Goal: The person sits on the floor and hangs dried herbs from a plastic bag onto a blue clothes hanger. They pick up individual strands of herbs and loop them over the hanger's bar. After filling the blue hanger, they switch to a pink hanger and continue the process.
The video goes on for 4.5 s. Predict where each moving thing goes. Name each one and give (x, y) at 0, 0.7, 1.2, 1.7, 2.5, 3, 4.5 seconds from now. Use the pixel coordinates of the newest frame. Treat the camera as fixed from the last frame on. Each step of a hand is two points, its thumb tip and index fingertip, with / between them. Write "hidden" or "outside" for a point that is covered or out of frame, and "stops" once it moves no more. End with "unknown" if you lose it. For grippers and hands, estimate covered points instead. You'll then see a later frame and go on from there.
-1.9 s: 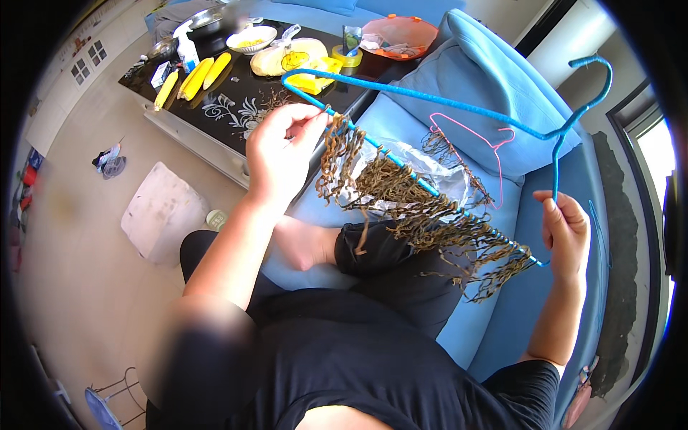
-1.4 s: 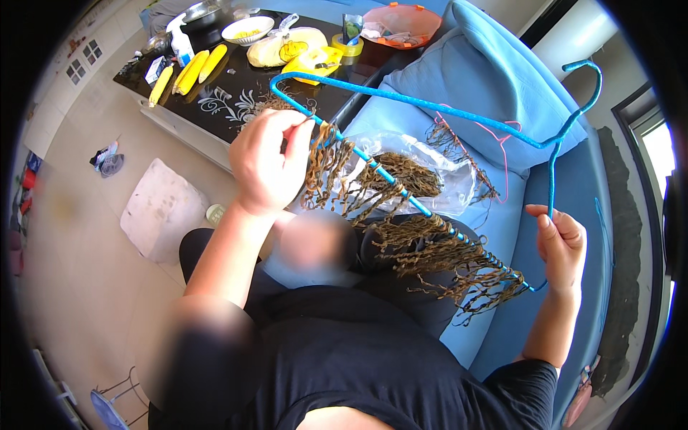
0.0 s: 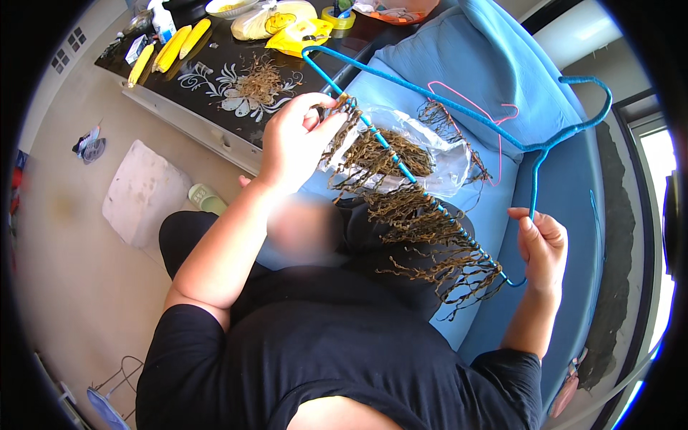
blue clothes hanger: (411, 178) (407, 186) (395, 194) (408, 198) (444, 204) (460, 204) (457, 199)
bunch of dried herb strands: (344, 120) (336, 125) (282, 104) (306, 94) (375, 85) (395, 82) (369, 78)
left hand: (339, 121)/(331, 106) (333, 115)/(322, 108) (259, 75)/(277, 71) (284, 60)/(302, 56) (371, 44)/(387, 55) (410, 112)/(406, 67) (311, 19)/(329, 31)
right hand: (523, 215)/(511, 213) (518, 217)/(508, 216) (509, 217)/(499, 213) (520, 218)/(510, 214) (540, 220)/(540, 211) (548, 220)/(550, 211) (557, 230)/(561, 221)

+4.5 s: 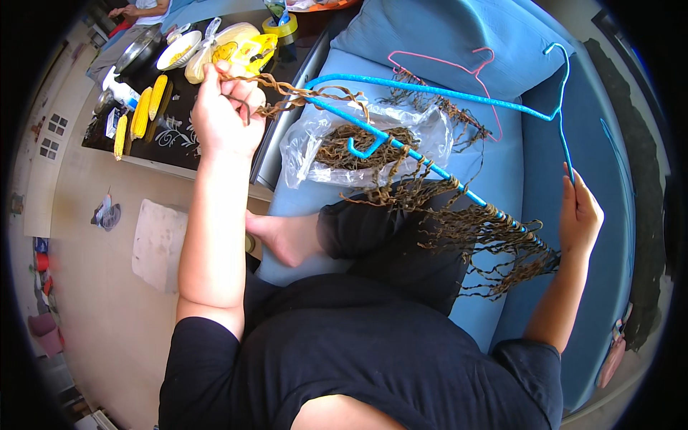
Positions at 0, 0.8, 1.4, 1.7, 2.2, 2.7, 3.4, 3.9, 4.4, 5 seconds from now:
blue clothes hanger: (443, 174) (445, 171) (443, 193) (467, 184) (467, 176) (462, 178) (470, 180) (470, 172) (482, 159) (524, 141)
bunch of dried herb strands: (282, 92) (309, 96) (317, 133) (346, 115) (370, 133) hidden hidden hidden hidden hidden
left hand: (206, 66)/(225, 69) (251, 64)/(271, 73) (279, 86)/(294, 95) (314, 75)/(321, 85) (364, 123)/(358, 109) (374, 101)/(368, 100) (362, 119)/(375, 112) (356, 153)/(367, 160) (341, 143)/(349, 142) (354, 195)/(350, 191)
right hand: (567, 181)/(570, 169) (558, 185)/(552, 178) (555, 184)/(551, 175) (559, 189)/(555, 182) (549, 185)/(550, 178) (549, 196)/(549, 185) (552, 192)/(551, 184) (558, 195)/(558, 185) (581, 200)/(579, 191) (612, 209)/(610, 199)

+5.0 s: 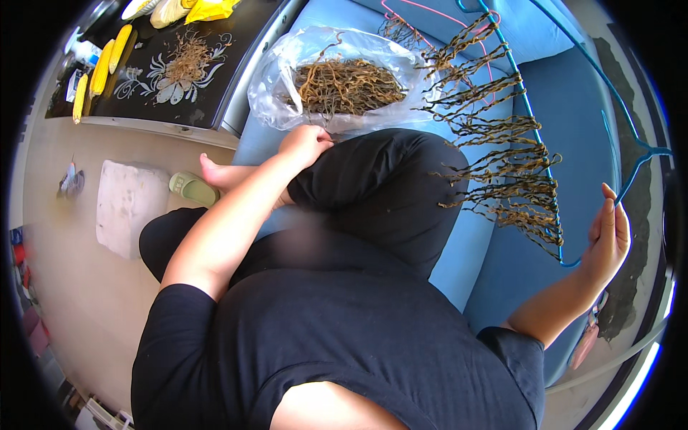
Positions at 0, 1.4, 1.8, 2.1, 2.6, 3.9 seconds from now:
blue clothes hanger: (529, 110) (517, 104) (481, 78) (458, 95) (449, 101) (417, 138)
clear plastic bag of dried herbs: (340, 84) (346, 91) (359, 110) stops
bunch of dried herb strands: (457, 45) (457, 45) (457, 45) (363, 14) (361, 22) (218, 58)
left hand: (329, 142)/(325, 137) (295, 145)/(287, 147) (325, 80)/(324, 60) (368, 24)/(345, 11) (354, 23)/(337, 26) outside/(146, 9)
right hand: (611, 203)/(611, 192) (610, 190)/(607, 179) (618, 189)/(614, 172) (613, 199)/(601, 180) (594, 180)/(584, 165) (561, 155)/(556, 138)

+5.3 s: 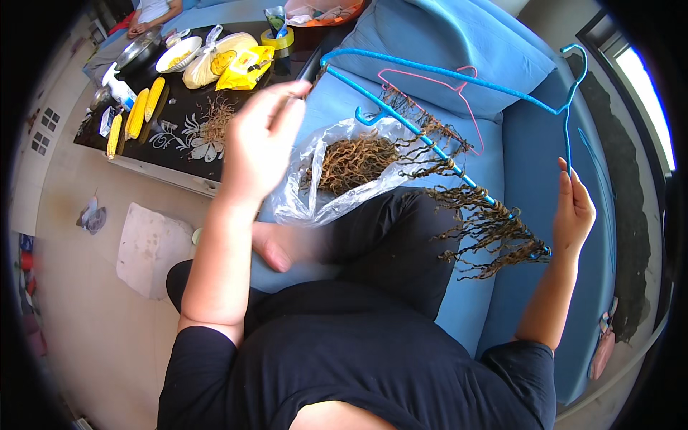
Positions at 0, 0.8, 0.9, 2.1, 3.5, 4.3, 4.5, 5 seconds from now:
blue clothes hanger: (443, 157) (467, 154) (460, 156) (431, 193) (439, 213) (456, 196) (447, 198) (433, 206)
bunch of dried herb strands: (421, 156) (421, 156) (421, 156) (401, 152) (318, 107) (394, 148) hidden hidden
bunch of dried herb strands: hidden hidden hidden hidden hidden (413, 175) (416, 165) (402, 164)
left hand: (303, 101)/(303, 88) (381, 128)/(382, 110) (401, 128)/(392, 105) (396, 147)/(395, 138) (321, 100)/(318, 103) (383, 168)/(384, 156) (411, 173)/(411, 161) (399, 171)/(395, 165)
right hand: (564, 174)/(564, 162) (556, 173)/(555, 161) (554, 171)/(554, 161) (556, 177)/(534, 154) (501, 158)/(493, 145) (529, 144)/(518, 137) (526, 140)/(512, 134) (512, 138)/(495, 131)

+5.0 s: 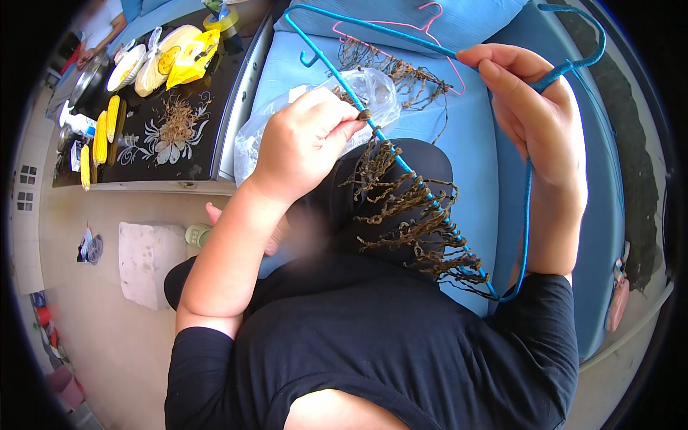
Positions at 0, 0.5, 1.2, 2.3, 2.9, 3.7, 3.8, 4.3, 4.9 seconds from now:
blue clothes hanger: (402, 163) (396, 170) (395, 178) (431, 156) (440, 150) (407, 123) (406, 113) (399, 101) (412, 136)
bunch of dried herb strands: (363, 118) (360, 125) (353, 131) (271, 112) (250, 120) (223, 63) (223, 63) (212, 69) (344, 100)
left hand: (359, 127)/(352, 122) (353, 133)/(350, 125) (352, 139)/(343, 135) (221, 38)/(237, 30) (205, 47)/(222, 44) (253, 88)/(247, 79) (242, 93)/(231, 76) (228, 66)/(226, 65) (344, 125)/(338, 100)
right hand: (490, 64)/(466, 59) (471, 65)/(447, 62) (470, 68)/(443, 67) (524, 91)/(502, 76) (527, 89)/(511, 82) (519, 87)/(503, 82) (524, 90)/(509, 87) (529, 90)/(513, 86) (526, 101)/(504, 96)

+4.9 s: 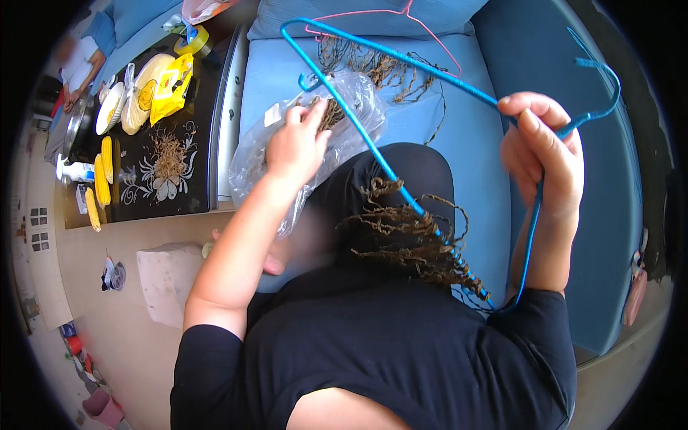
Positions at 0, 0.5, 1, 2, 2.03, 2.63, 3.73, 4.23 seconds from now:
blue clothes hanger: (389, 172) (433, 192) (431, 202) (363, 239) (361, 242) (395, 201) (371, 228) (382, 246)
clear plastic bag of dried herbs: (327, 124) (305, 147) (291, 202) stops
bunch of dried herb strands: (382, 188) (382, 188) (382, 188) (297, 168) (275, 174) (322, 154) hidden hidden
bunch of dried herb strands: hidden (393, 230) (393, 230) (393, 230) (393, 230) (393, 230) (388, 244) (374, 264)
left hand: (331, 140)/(321, 113) (312, 185)/(298, 182) (339, 228)/(339, 208) (287, 224)/(262, 215) (264, 225)/(238, 214) (331, 173)/(326, 163) (378, 226)/(372, 223) (375, 233)/(377, 225)
right hand: (529, 113)/(500, 105) (580, 114)/(546, 90) (607, 127)/(567, 92) (446, 61)/(405, 94) (439, 65)/(401, 99) (508, 49)/(460, 65) (415, 66)/(393, 95) (425, 43)/(398, 68)

